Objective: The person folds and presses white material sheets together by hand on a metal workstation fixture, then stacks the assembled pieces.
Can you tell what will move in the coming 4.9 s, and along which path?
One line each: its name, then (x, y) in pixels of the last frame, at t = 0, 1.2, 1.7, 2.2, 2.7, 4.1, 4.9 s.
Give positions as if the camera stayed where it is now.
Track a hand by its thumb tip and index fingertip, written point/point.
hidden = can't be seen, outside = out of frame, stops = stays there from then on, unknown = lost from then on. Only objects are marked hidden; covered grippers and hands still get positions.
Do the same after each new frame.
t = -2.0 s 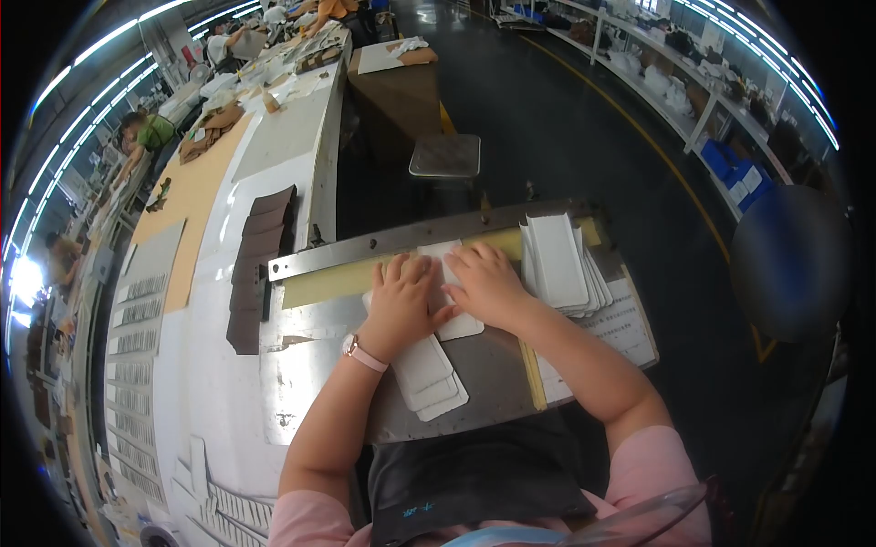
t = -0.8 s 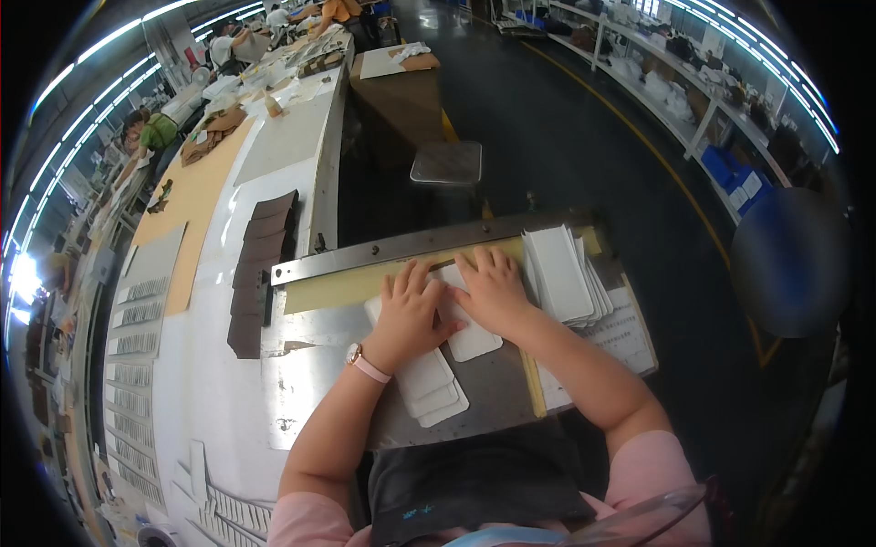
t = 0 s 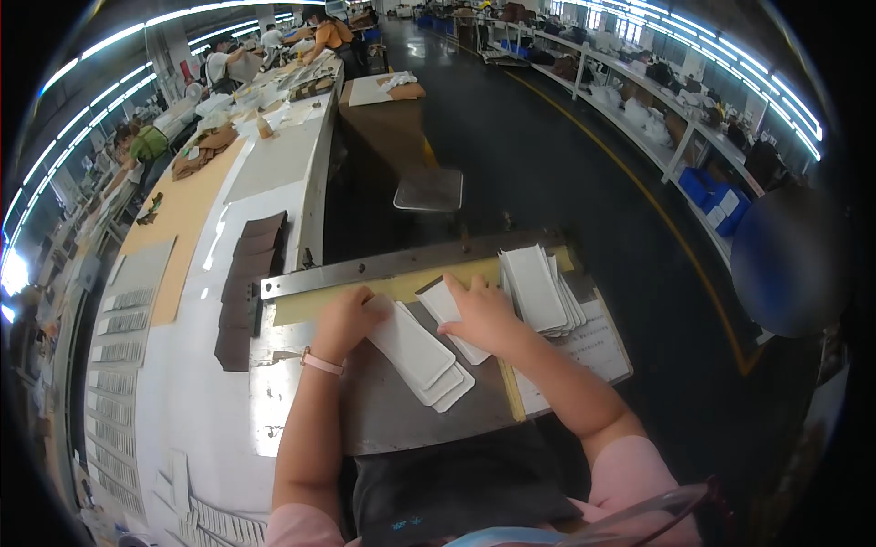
white rectangular sheet: (452, 319) (551, 292) (551, 292) (551, 292) (551, 292) (551, 292) hidden
white rectangular sheet: (411, 345) (430, 298) (437, 301) (431, 310) (429, 310) (448, 325) (553, 295)
white rectangular sheet: (445, 386) (445, 386) (445, 386) (445, 386) (445, 386) (445, 386) (425, 344)
left hand: (381, 314)/(370, 298) (405, 288)/(415, 290) (441, 325)/(428, 277) (434, 325)/(424, 287) (435, 327)/(423, 287) (434, 328)/(426, 300) (395, 303)/(386, 302)
right hand: (449, 328)/(452, 274) (439, 295)/(443, 241) (441, 299)/(437, 282) (430, 310)/(430, 276) (429, 308)/(431, 274) (436, 301)/(438, 276) (509, 260)/(516, 223)

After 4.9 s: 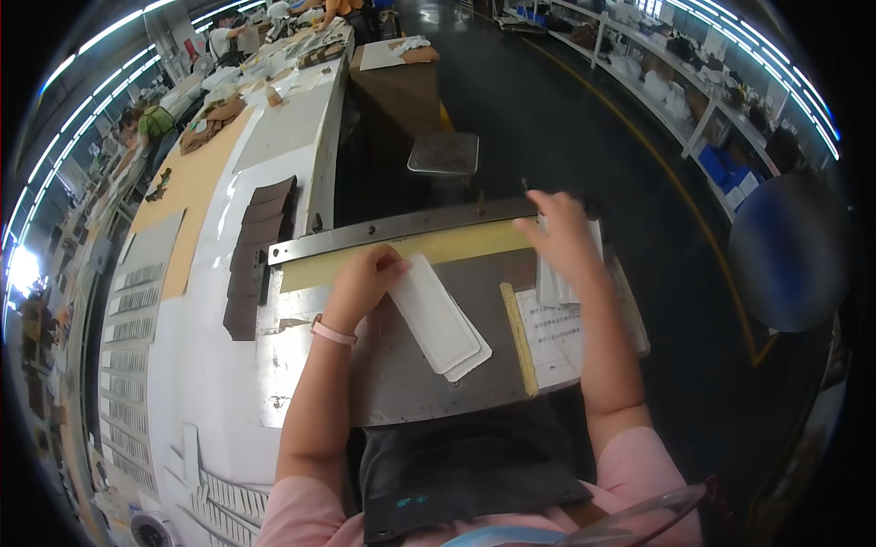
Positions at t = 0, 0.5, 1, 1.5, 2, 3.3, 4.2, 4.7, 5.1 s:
white rectangular sheet: (433, 312) (454, 246) (447, 266) (446, 275) (445, 274) (556, 240) (577, 247) stops
white rectangular sheet: (471, 364) (471, 364) (471, 364) (471, 364) (471, 364) (404, 323) (443, 275) stops
left hand: (405, 267)/(396, 266) (423, 251)/(440, 263) (448, 293)/(442, 253) (451, 298)/(439, 256) (451, 298)/(438, 253) (388, 296)/(383, 287) (437, 285)/(424, 253) (434, 286)/(426, 252) (429, 287)/(429, 249)
right hand: (526, 224)/(534, 184) (459, 237)/(454, 217) (455, 259)/(452, 235) (447, 268)/(450, 239) (445, 269)/(447, 245) (549, 231)/(551, 202) (445, 271)/(445, 241) stops

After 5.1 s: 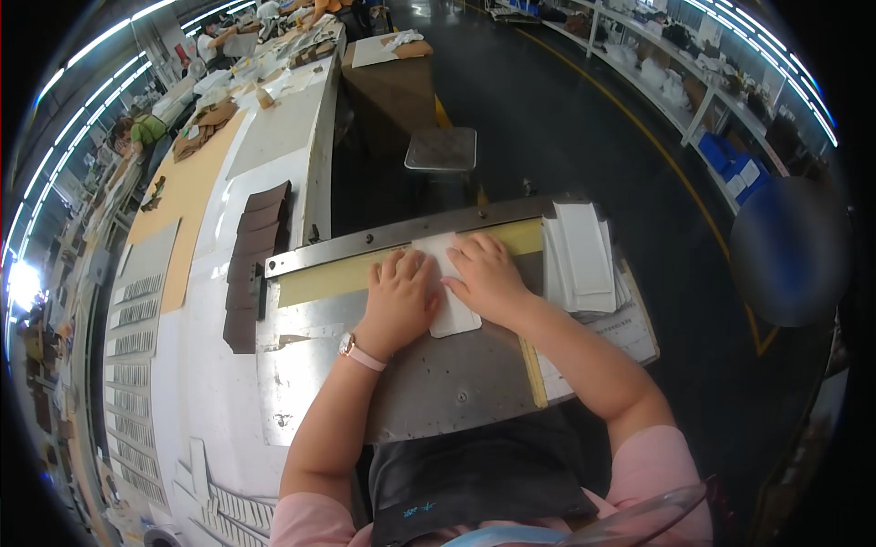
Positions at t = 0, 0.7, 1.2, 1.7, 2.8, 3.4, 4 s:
white rectangular sheet: (445, 284) (462, 301) (551, 248) hidden hidden hidden hidden
stack of white sheets: (580, 264) (580, 264) (580, 264) hidden (395, 329) (381, 338) (376, 344)
left hand: (432, 297)/(431, 258) (445, 309)/(437, 276) (386, 308)/(376, 279) unknown
right hand: (448, 281)/(450, 253) (461, 278)/(471, 240) (546, 240)/(552, 200) unknown

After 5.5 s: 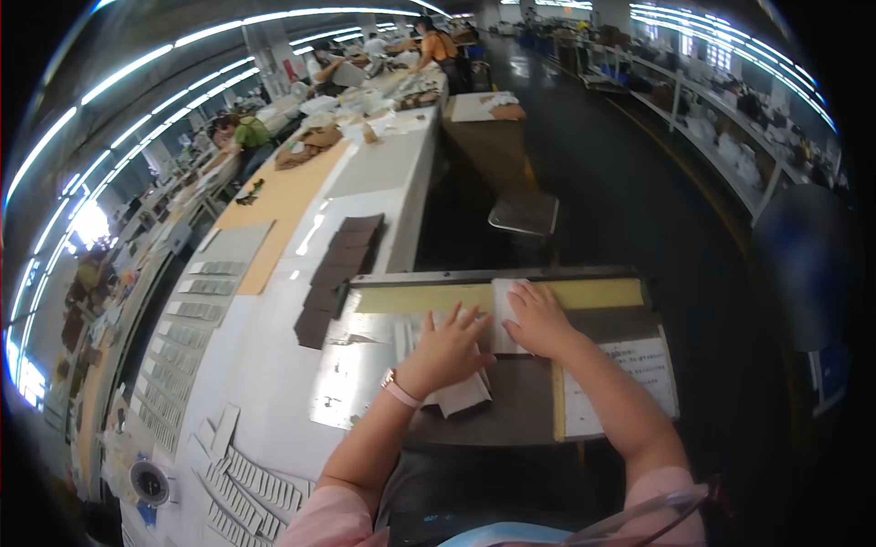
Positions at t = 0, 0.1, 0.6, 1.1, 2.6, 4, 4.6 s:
white sheet with dark folded edge: (512, 316) (512, 315) (509, 317) (510, 317) (575, 348) (620, 333) (620, 333)
white sheet with dark folded edge: hidden hidden hidden hidden (466, 366) (515, 310) (513, 315)
left hand: (490, 362)/(486, 316) (498, 358)/(491, 310) (511, 355)/(503, 293) (511, 354)/(503, 292) (426, 305)/(433, 279) (511, 346)/(497, 298) (513, 351)/(503, 294)
right hand: (505, 325)/(511, 295) (507, 323)/(510, 294) (507, 322)/(511, 294) (508, 320)/(511, 294) (531, 339)/(532, 296) (511, 322)/(516, 293) (510, 321)/(517, 292)

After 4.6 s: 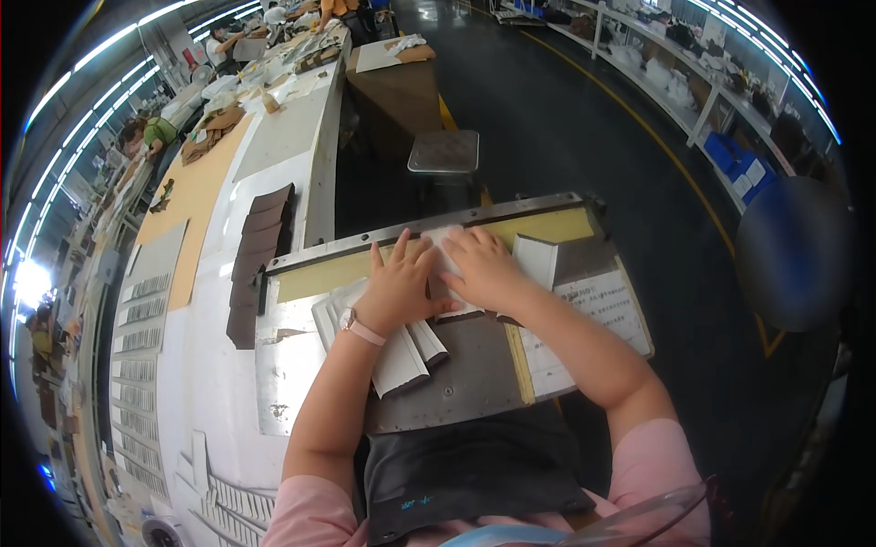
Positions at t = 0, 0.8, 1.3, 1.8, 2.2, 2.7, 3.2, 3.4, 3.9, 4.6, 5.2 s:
white sheet with dark folded edge: (448, 272) (450, 284) (479, 279) (526, 253) stops
white sheet with dark folded edge: (397, 357) (397, 357) (397, 357) (386, 336) (439, 210) (440, 269) (445, 274) (445, 274) (447, 281) (512, 274) (535, 266)
left hand: (457, 311)/(432, 248) (459, 307)/(436, 258) (395, 267)/(396, 241) (342, 293)/(351, 274) (387, 259)/(376, 213) (452, 315)/(428, 253) (449, 311)/(430, 255) (449, 309)/(431, 257) (448, 298)/(436, 260) (389, 249)/(394, 232) (383, 246)/(384, 233)
right hand: (446, 278)/(448, 243) (453, 266)/(455, 244) (469, 296)/(471, 258) (417, 389)/(395, 354) (448, 268)/(441, 244) (443, 282)/(444, 245) (444, 280)/(445, 243) (444, 278)/(445, 242) (446, 275)/(450, 251) (493, 288)/(493, 266) (440, 364)/(414, 335)

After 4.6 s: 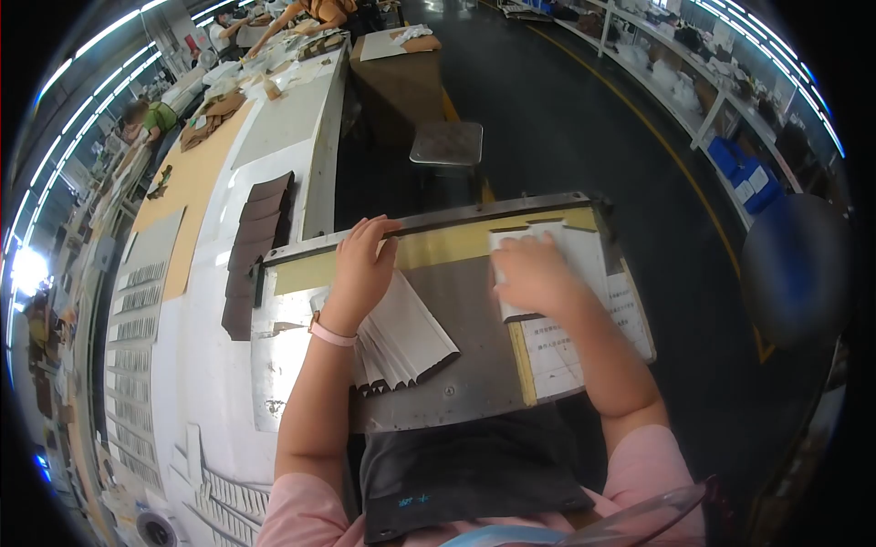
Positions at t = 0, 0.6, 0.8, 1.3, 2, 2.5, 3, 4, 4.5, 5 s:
white sheet with dark folded edge: (517, 273) (540, 265) stops
white sheet with dark folded edge: (416, 325) (409, 325) (414, 259) (449, 258) (448, 269) (450, 271) (457, 279) (571, 261) stops
white sheet with dark folded edge: hidden hidden (422, 335) (422, 335) (422, 335) (422, 335) (422, 335) (378, 312) (375, 315) (432, 263)
left hand: (392, 243)/(397, 226) (385, 240)/(387, 226) (378, 225)/(369, 203) (452, 303)/(432, 248) (454, 308)/(433, 248) (454, 300)/(437, 252) (436, 287)/(436, 259) (407, 241)/(411, 235) (406, 237)/(409, 233) (429, 264)/(424, 230)
right hand: (498, 287)/(498, 264) (442, 364)/(416, 333) (454, 285)/(437, 254) (451, 275)/(454, 236) (445, 275)/(451, 236) (450, 272)/(456, 242) (455, 278)/(466, 243) (448, 335)/(438, 327) (445, 309)/(442, 309) (445, 296)/(450, 290)

